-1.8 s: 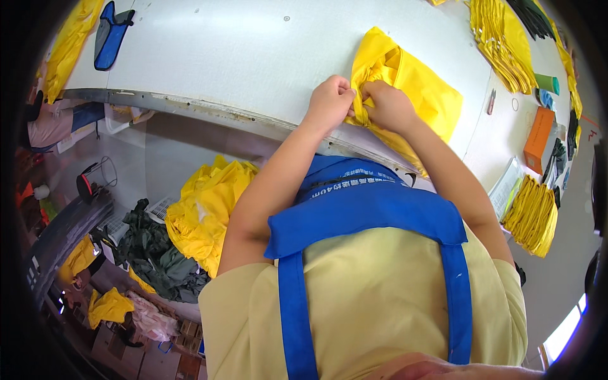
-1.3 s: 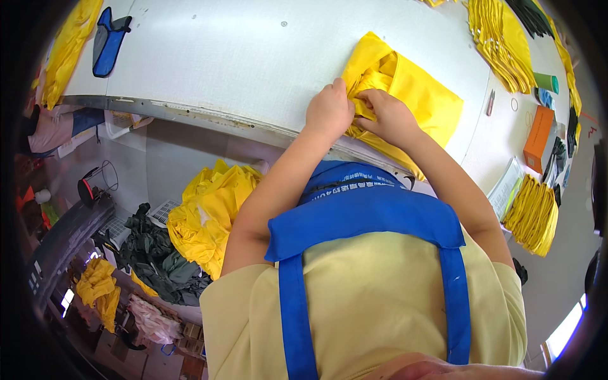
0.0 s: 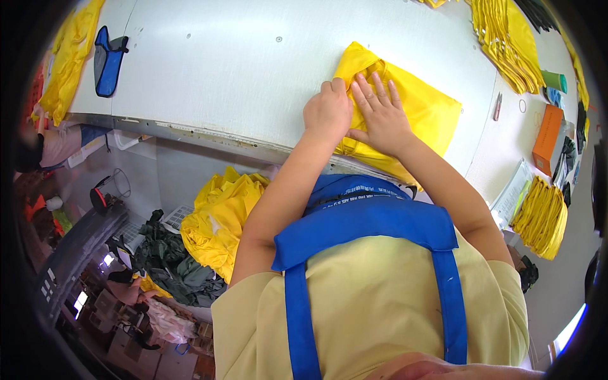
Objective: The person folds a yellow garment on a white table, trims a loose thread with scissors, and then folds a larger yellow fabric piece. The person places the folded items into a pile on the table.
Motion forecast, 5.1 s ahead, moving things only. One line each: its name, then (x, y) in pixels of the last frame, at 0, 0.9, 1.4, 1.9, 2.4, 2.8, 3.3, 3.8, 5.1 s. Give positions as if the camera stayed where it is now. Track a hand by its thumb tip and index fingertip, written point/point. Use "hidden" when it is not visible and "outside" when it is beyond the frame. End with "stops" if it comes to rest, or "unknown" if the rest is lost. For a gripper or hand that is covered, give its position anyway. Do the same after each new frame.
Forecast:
yellow zippered pouch: (404, 109) (407, 117) (406, 117) (403, 114) (401, 114) (401, 114) (400, 112) (396, 110) (389, 132)
left hand: (349, 99)/(341, 91) (379, 101)/(374, 100) (373, 97)/(370, 96) (370, 94)/(367, 93) (365, 91)/(362, 88) (365, 92)/(362, 89) (364, 93)/(360, 91) (350, 145)/(345, 145) (359, 118)/(347, 84)
right hand: (347, 128)/(355, 85) (371, 126)/(377, 104) (354, 156)/(349, 151) (351, 151)/(348, 146) (354, 151)/(352, 147) (351, 150)/(351, 146) (355, 140)/(357, 136) (359, 131)/(364, 127) (390, 68)/(391, 68)

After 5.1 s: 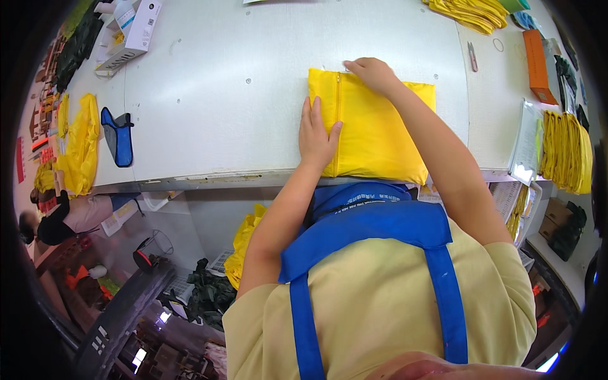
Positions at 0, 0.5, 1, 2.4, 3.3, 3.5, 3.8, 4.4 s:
small thread snips: (472, 57) (472, 57) (468, 55) (386, 48) stops
yellow garment with white lining: hidden hidden hidden hidden hidden hidden (283, 254) (263, 277)
left hand: (339, 124)/(316, 98) (335, 114)/(316, 92) (339, 70)/(336, 74) (343, 121)/(336, 105) (374, 200)/(374, 183) (338, 219)/(331, 208) (321, 249)/(303, 249) (289, 268)/(284, 264)
right hand: (350, 68)/(353, 68) (344, 66)/(346, 70) (468, 60)/(474, 58) (378, 134)/(394, 109) (445, 264)/(447, 271) (441, 220)/(443, 216) (426, 196)/(423, 185) (321, 214)/(320, 201)

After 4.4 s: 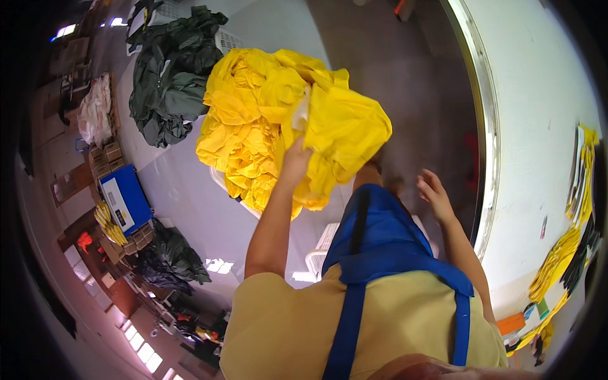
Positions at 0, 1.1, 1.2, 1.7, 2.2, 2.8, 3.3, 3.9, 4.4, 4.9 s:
yellow hooded rain jacket: hidden (299, 159) (317, 162) (270, 201) (271, 261) outside hidden (586, 169) (581, 166) (592, 178)
yellow garment with white lining: (337, 133) (286, 127) (286, 127) (286, 127) (286, 127) hidden hidden hidden hidden hidden
left hand: (313, 149)/(313, 138) (303, 177)/(291, 166) (317, 184)/(304, 169) (286, 250)/(271, 234) (301, 247)/(256, 201) (54, 139)/(47, 126) unknown
right hand: (420, 185)/(422, 174) (347, 132)/(346, 113) (321, 145)/(325, 134) (279, 173)/(281, 173) unknown

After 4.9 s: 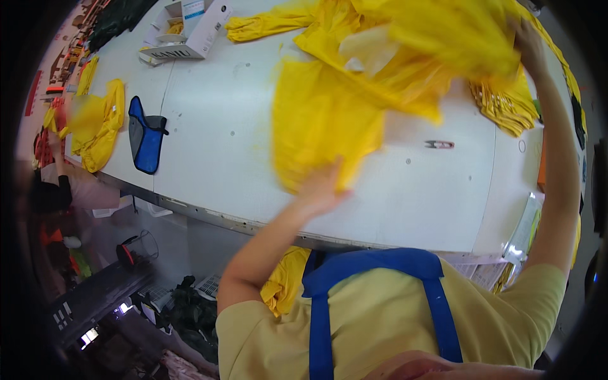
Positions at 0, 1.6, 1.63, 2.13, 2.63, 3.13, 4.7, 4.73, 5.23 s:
yellow hooded rain jacket: (389, 52) (408, 126) (408, 125) (415, 142) (402, 152) (398, 143) (406, 144) (406, 143) (402, 139)
left hand: (348, 190)/(341, 160) (362, 224)/(357, 209) (363, 229)/(354, 212) (330, 190)/(330, 186) (305, 163)/(305, 159) (366, 247)/(387, 223) (389, 228)/(397, 204) (391, 227)/(398, 205) (375, 225)/(394, 202)
right hand: (507, 42)/(503, 19) (425, 223)/(427, 213) (427, 224)/(429, 215) (470, 215)/(472, 205) (395, 258)/(390, 255) (444, 216)/(448, 205) (404, 233)/(406, 204) (388, 233)/(397, 202) (391, 263)/(398, 234)

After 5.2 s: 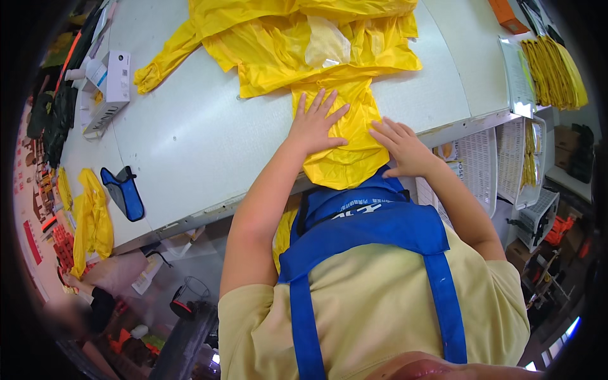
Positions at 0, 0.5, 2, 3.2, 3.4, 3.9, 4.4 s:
yellow hooded rain jacket: (313, 43) (320, 48) (313, 29) (320, 33) (321, 42) (327, 47) (329, 48)
left hand: (343, 139)/(348, 105) (331, 112)/(335, 103) (342, 117)/(340, 103) (320, 98)/(322, 93) (329, 102)/(327, 96) (378, 116)/(385, 105) (393, 127)/(386, 121)
right hand: (384, 170)/(371, 135) (356, 132)/(364, 126) (358, 102)/(360, 81) (382, 100)/(380, 90) (380, 104)/(381, 95) (407, 119)/(400, 104) (402, 122)/(401, 113)

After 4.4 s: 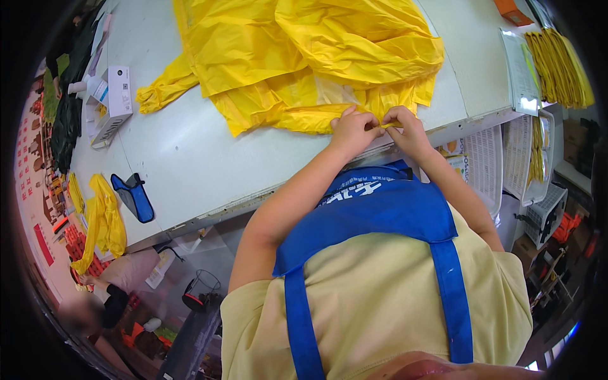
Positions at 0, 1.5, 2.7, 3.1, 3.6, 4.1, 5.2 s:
yellow hooded rain jacket: (313, 57) (311, 43) (315, 58) (313, 53) (329, 26) (329, 29) (298, 77)
left hand: (381, 133)/(375, 127) (276, 72)/(279, 48) (280, 123)/(284, 89) (265, 99)/(271, 62) (303, 56)/(306, 43) (387, 150)/(386, 132) (275, 184)/(259, 164)
right hand: (390, 128)/(389, 119) (416, 40)/(409, 28) (412, 93)/(403, 67) (401, 120)/(408, 58) outside (326, 106)/(310, 86) (293, 111)/(288, 128)

